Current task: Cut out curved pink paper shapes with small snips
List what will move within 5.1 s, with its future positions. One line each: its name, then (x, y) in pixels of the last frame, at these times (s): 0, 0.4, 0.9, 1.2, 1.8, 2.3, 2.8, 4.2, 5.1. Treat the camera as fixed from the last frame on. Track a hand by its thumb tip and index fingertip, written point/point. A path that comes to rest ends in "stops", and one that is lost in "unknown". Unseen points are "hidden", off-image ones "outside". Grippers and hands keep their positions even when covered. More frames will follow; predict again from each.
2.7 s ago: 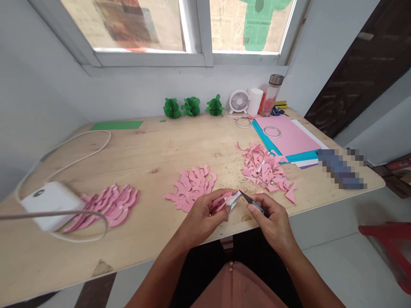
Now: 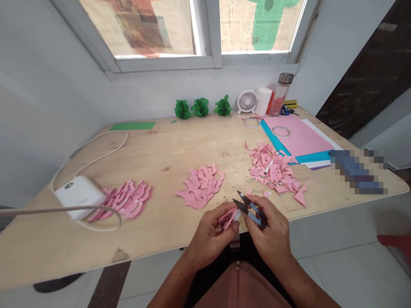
small thread snips: (250, 210) (253, 205) (252, 202) (253, 204) (250, 200) (247, 202) (247, 202) (248, 204) (248, 199)
folded pink paper piece: (227, 218) (227, 214) (221, 211) (214, 207) (214, 204) (219, 206) (212, 205) (219, 203) (219, 201)
thin roll of white tape: (236, 217) (237, 212) (235, 207) (231, 207) (230, 205) (232, 204) (229, 204) (230, 200) (229, 200)
left hand: (239, 224)/(246, 208) (238, 220)/(241, 199) (234, 214)/(240, 204) (230, 208)/(235, 199) (230, 205)/(234, 197) (232, 208)/(237, 198) (229, 205)/(231, 195) (232, 204)/(238, 200) (231, 201)/(235, 203)
right hand: (250, 212)/(244, 203) (246, 210)/(246, 198) (242, 206)/(245, 195) (247, 207)/(245, 199) (250, 204)/(244, 201) (247, 207)/(241, 205) (247, 206)/(242, 204) (248, 200)/(243, 204) (246, 199)/(244, 201)

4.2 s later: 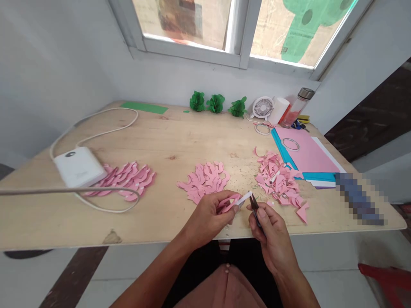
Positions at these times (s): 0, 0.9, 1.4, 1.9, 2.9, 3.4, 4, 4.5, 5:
small thread snips: (256, 211) (256, 206) (258, 202) (256, 207) (255, 208) stops
thin roll of white tape: (239, 204) (238, 204) (238, 205) (240, 209) (240, 214) (239, 214) (239, 214) (238, 212) (241, 214)
left hand: (242, 208)/(247, 205) (241, 206)/(244, 208) (239, 208)/(242, 209) (243, 211)/(246, 209) (245, 212)/(247, 206) (244, 212)/(246, 207) (243, 213)/(245, 207) (242, 206)/(244, 199) (246, 213)/(247, 215)
right hand: (257, 208)/(249, 210) (255, 206)/(250, 208) (256, 207)/(254, 204) (255, 211)/(249, 208) (255, 213)/(248, 211) (255, 212)/(249, 211) (252, 210)/(247, 208) (249, 213)/(246, 208) (250, 213)/(246, 210)

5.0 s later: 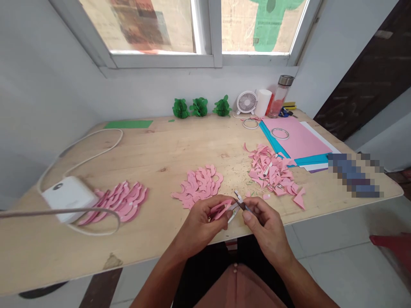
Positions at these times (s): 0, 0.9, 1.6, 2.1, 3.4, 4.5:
folded pink paper piece: (221, 210) (222, 210) (221, 208) (221, 208) (229, 215) (219, 209)
left hand: (236, 212)/(239, 213) (237, 212)/(241, 211) (235, 210)/(240, 202) (237, 211)/(240, 210) (237, 216)/(241, 202) (238, 211)/(239, 206)

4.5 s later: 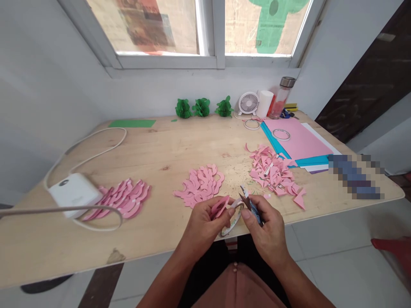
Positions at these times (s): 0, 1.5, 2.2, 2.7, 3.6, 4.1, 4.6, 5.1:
small thread snips: (251, 205) (249, 207) (247, 203) (246, 207) (244, 203) (249, 204) (254, 206) (267, 199)
folded pink paper piece: (220, 207) (213, 203) (212, 204) (212, 199) (213, 200) (214, 199) (219, 205) (230, 196)
thin roll of white tape: (231, 219) (230, 216) (227, 218) (224, 214) (225, 214) (226, 214) (229, 217) (235, 190)
left hand: (239, 209)/(239, 205) (232, 204)/(234, 198) (233, 205)/(235, 200) (230, 201)/(232, 196) (232, 202)/(235, 200) (233, 201)/(234, 200) (237, 206)/(237, 200) (238, 196)/(240, 190)
right hand: (241, 209)/(240, 204) (243, 211)/(238, 213) (248, 207)/(238, 211) (247, 207)/(237, 213) (241, 207)/(233, 207) (242, 206)/(238, 212) (246, 206)/(246, 210) (262, 200)/(259, 200)

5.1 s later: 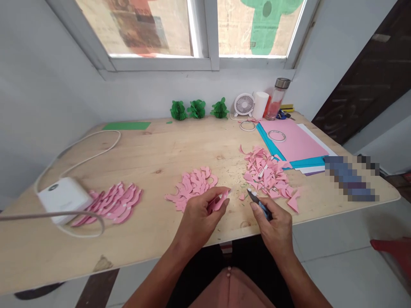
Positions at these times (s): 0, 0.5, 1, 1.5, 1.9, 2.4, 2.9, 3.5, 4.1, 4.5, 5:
small thread snips: (259, 203) (271, 201) (269, 201) (258, 205) (249, 211) (246, 211) (245, 212) (245, 212) (244, 212) (242, 213) (243, 217)
folded pink paper piece: (220, 201) (247, 182) (243, 180) (228, 191) (222, 199) (226, 203) (227, 202) (226, 200) (225, 198) (225, 200) (228, 212)
thin roll of white tape: (226, 194) (231, 177) (231, 179) (230, 183) stops
left hand: (228, 201)/(231, 194) (245, 185)/(248, 177) (242, 182)/(241, 182) (239, 195)/(240, 199) (232, 201)/(233, 202) (234, 203)/(236, 203) (233, 202)/(230, 209) (231, 202)/(229, 208) (231, 198)/(227, 207) (232, 200)/(230, 209) (227, 210)/(230, 213)
right hand: (253, 204)/(251, 204) (265, 204)/(264, 205) (263, 204)/(263, 206) (253, 209)/(256, 205) (245, 215)/(250, 211) (242, 215)/(247, 212) (242, 215)/(246, 213) (242, 215)/(246, 213) (240, 215)/(243, 211) (238, 217)/(241, 211) (235, 220)/(239, 219)

